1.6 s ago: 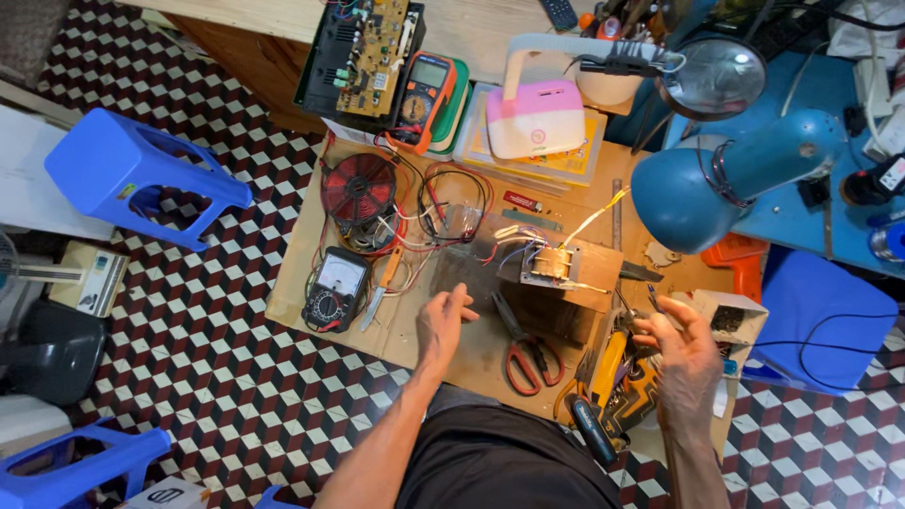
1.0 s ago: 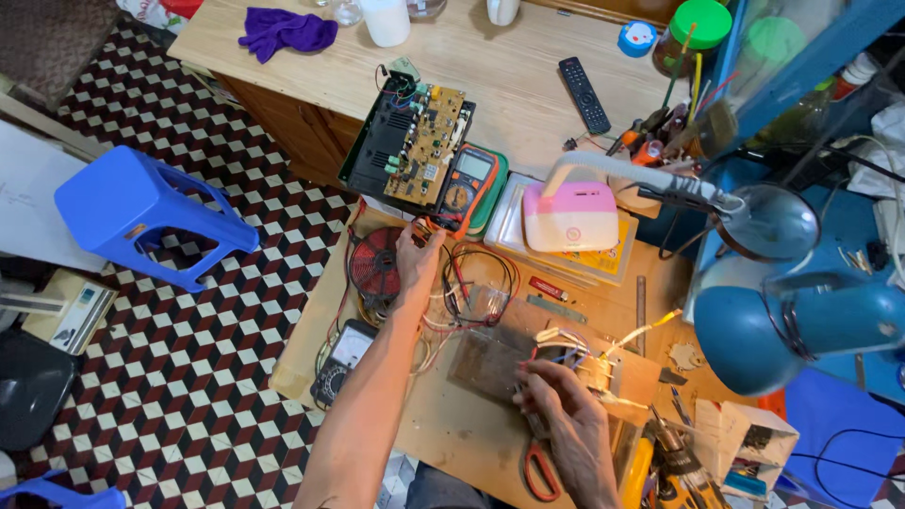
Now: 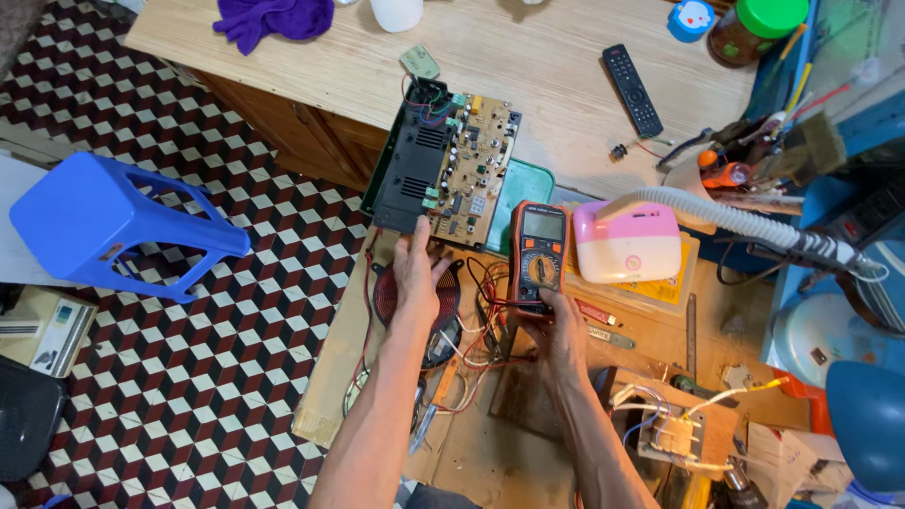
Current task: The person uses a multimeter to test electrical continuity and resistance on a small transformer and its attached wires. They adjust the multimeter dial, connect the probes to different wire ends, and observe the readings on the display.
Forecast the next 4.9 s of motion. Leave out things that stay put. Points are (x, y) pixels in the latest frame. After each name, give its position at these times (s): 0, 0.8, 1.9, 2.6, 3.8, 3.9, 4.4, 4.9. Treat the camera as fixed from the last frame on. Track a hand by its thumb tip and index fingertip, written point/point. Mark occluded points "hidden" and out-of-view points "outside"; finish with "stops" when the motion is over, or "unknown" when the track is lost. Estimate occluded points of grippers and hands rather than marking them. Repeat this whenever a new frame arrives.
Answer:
orange digital multimeter: (539, 256) (543, 490) outside outside outside outside outside outside
left hand: (422, 220)/(416, 227) (542, 498)/(549, 459) outside/(538, 490) outside/(544, 475) (524, 475)/(536, 431) (525, 473)/(538, 434) (520, 469)/(541, 437) (520, 458)/(537, 429)
right hand: (549, 295)/(539, 293) outside/(565, 463) outside outside outside outside outside outside

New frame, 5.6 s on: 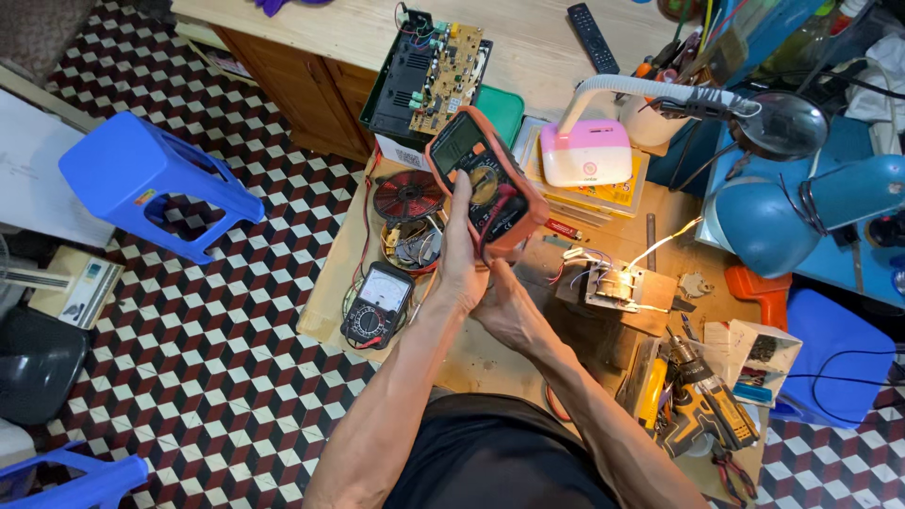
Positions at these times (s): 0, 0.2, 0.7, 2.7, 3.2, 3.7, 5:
orange digital multimeter: (484, 184) (447, 168) (438, 201) (471, 287) (503, 265) stops
red test probe with lead: hidden hidden (524, 188) outside (606, 458) (647, 411) (666, 350)
black test probe with lead: hidden hidden (533, 167) hidden (610, 448) (634, 405) (660, 333)
left hand: (460, 178)/(494, 175) (408, 161)/(466, 168) (382, 195)/(447, 182) (471, 281)/(466, 300) (503, 268)/(490, 262) (654, 382)/(636, 420) (643, 356)/(635, 369)
right hand: (474, 302)/(482, 259) (484, 276)/(475, 264) (536, 210)/(542, 208) outside outside/(590, 481) (574, 469)/(584, 436) (663, 337)/(639, 328)

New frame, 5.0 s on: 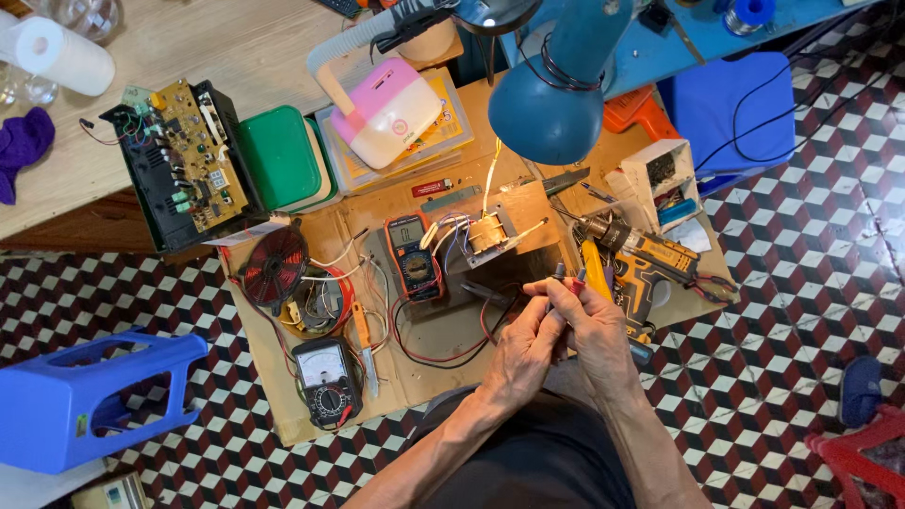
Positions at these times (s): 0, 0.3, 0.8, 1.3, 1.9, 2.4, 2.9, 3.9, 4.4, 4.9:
red test probe with lead: (575, 290) (644, 241) (607, 223) (585, 211) (584, 210) (579, 229) (578, 233) (574, 243) stops
black test probe with lead: (560, 276) (625, 255) (597, 245) (575, 234) (583, 247) (580, 260) (582, 262) (580, 274) stops
left hand: (559, 309)/(566, 316) (543, 257)/(550, 255) (538, 225)/(547, 221) (523, 212)/(539, 217) (527, 213)/(532, 219) (528, 222)/(534, 230) (530, 228)/(538, 233) (532, 249)/(540, 246) stops
right hand: (562, 283)/(541, 279) (629, 234)/(608, 241) (588, 222)/(577, 243) (572, 217)/(557, 209) (572, 219)/(561, 216) (565, 236)/(553, 223) (565, 236)/(552, 228) (559, 247)/(548, 241) stops

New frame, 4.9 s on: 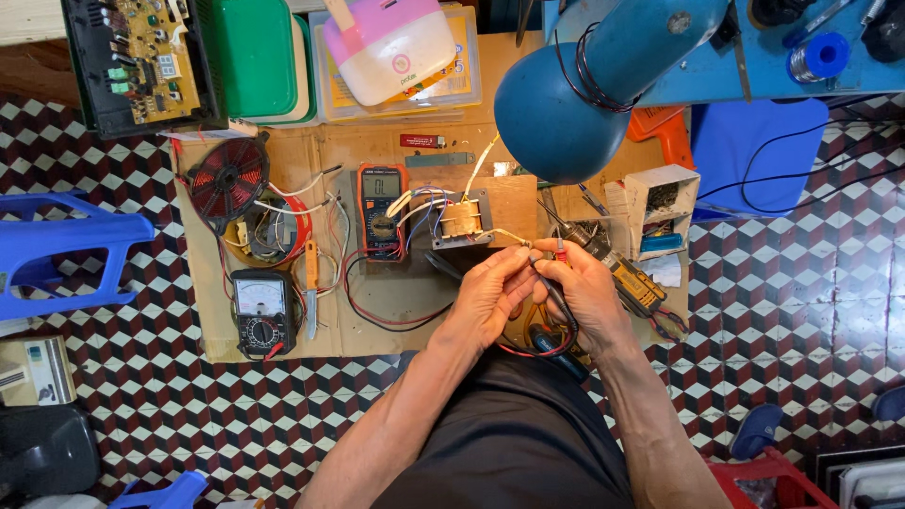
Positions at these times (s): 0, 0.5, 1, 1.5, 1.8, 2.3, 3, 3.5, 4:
red test probe with lead: (561, 256) (597, 250) (595, 280) (580, 287) (574, 287) (572, 288) (560, 295) (550, 305) (530, 330)
black test probe with lead: (554, 293) (547, 291) (553, 286) (541, 297) (541, 298) (543, 298) (541, 301) (542, 300) (529, 319)
left hand: (518, 252)/(524, 248) (520, 256)/(521, 246) (524, 256)/(527, 244) (518, 263)/(527, 249) (514, 262)/(522, 249) (516, 262)/(521, 250) (517, 265)/(519, 252) (517, 267)/(521, 250) (509, 279)/(516, 263)
right hand: (545, 262)/(534, 246) (598, 253)/(602, 223) (576, 265)/(585, 240) (558, 273)/(563, 257) (548, 276)/(551, 268) (543, 274)/(549, 267) (532, 282)/(536, 272) (519, 292)/(527, 281) (501, 312)/(511, 303)

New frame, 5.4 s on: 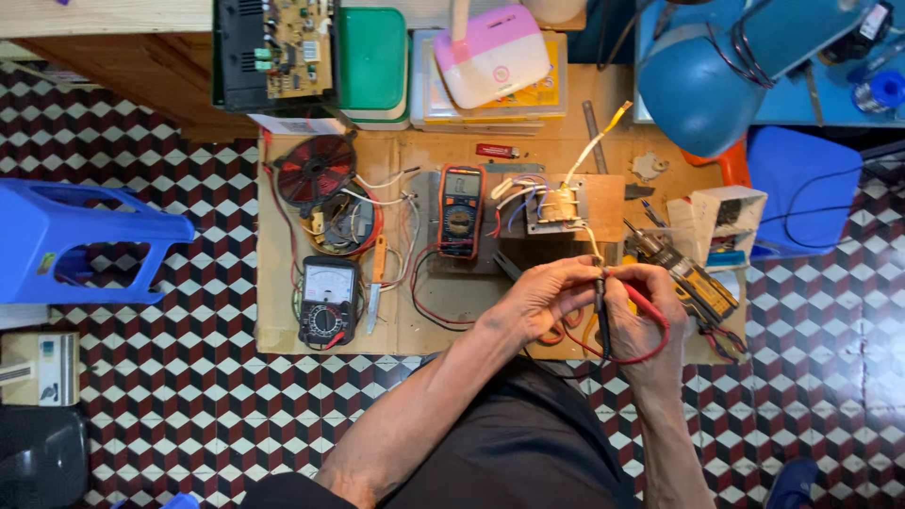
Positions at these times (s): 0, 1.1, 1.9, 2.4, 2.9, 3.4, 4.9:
black test probe with lead: (602, 311) (605, 312) (600, 310) (602, 310) (600, 310) (598, 310) (620, 295)

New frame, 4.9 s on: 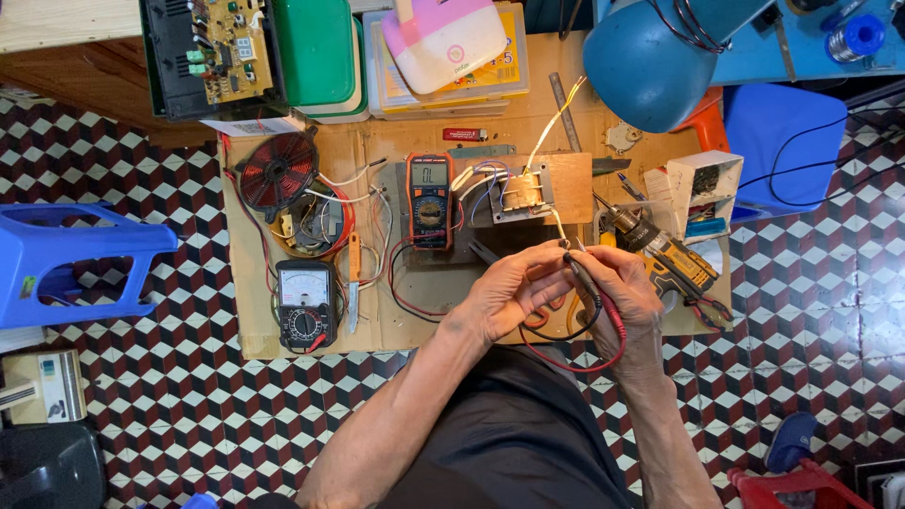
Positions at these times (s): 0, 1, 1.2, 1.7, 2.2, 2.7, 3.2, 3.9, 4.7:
black test probe with lead: (584, 280) (575, 290) (575, 290) (577, 291) (573, 292) stops
right hand: (573, 280)/(574, 252) (590, 274)/(592, 260) (588, 273)/(588, 260) (589, 273)/(588, 260) (583, 272)/(587, 260) (581, 271)/(583, 261) stops

